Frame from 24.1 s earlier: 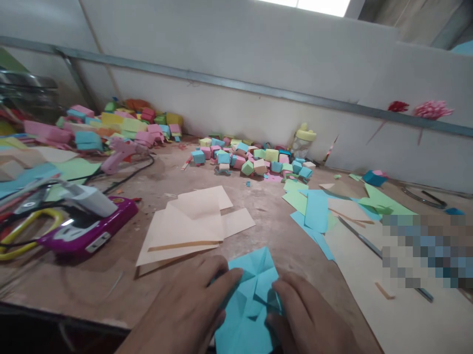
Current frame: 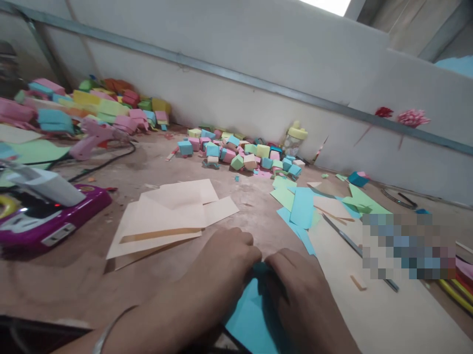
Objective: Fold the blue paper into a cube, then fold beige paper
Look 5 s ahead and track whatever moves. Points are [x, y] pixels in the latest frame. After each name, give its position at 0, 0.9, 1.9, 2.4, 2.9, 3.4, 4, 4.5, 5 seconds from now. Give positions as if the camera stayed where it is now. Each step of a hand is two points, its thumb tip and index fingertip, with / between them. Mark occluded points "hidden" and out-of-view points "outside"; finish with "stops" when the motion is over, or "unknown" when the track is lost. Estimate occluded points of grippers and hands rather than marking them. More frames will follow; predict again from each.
blue origami paper: [253, 313] [249, 311] [257, 313] [259, 312] [282, 324] [234, 308] [230, 308] [229, 302] [227, 303]
right hand: [281, 275]/[274, 288] [276, 268]/[271, 286] [273, 276]/[262, 285] [276, 275]/[259, 278] [288, 278]/[283, 286] [254, 287]/[247, 284] [253, 283]/[237, 273] [251, 282]/[246, 283] [270, 275]/[255, 271]

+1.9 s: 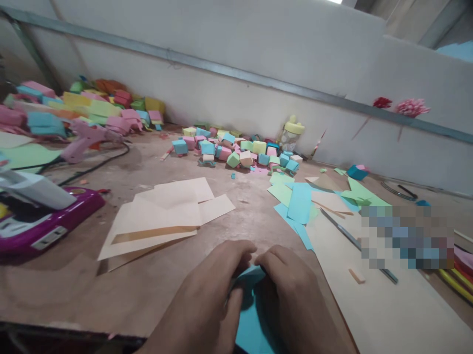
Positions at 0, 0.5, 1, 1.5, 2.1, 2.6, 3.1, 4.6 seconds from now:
blue origami paper: [252, 310] [254, 309] [276, 321] [228, 305] [223, 306] [222, 300] [221, 301] [242, 327]
left hand: [234, 283]/[258, 256] [225, 291]/[257, 265] [256, 268]/[278, 258] [220, 272]/[234, 275] [233, 261]/[243, 258] [219, 274]/[226, 280] [225, 264]/[227, 273] [226, 289]/[241, 291]
right hand: [269, 273]/[258, 282] [272, 271]/[255, 274] [284, 274]/[278, 282] [248, 284]/[241, 281] [247, 280]/[230, 271] [245, 279]/[240, 280] [265, 272]/[249, 268] [259, 283]/[261, 302]

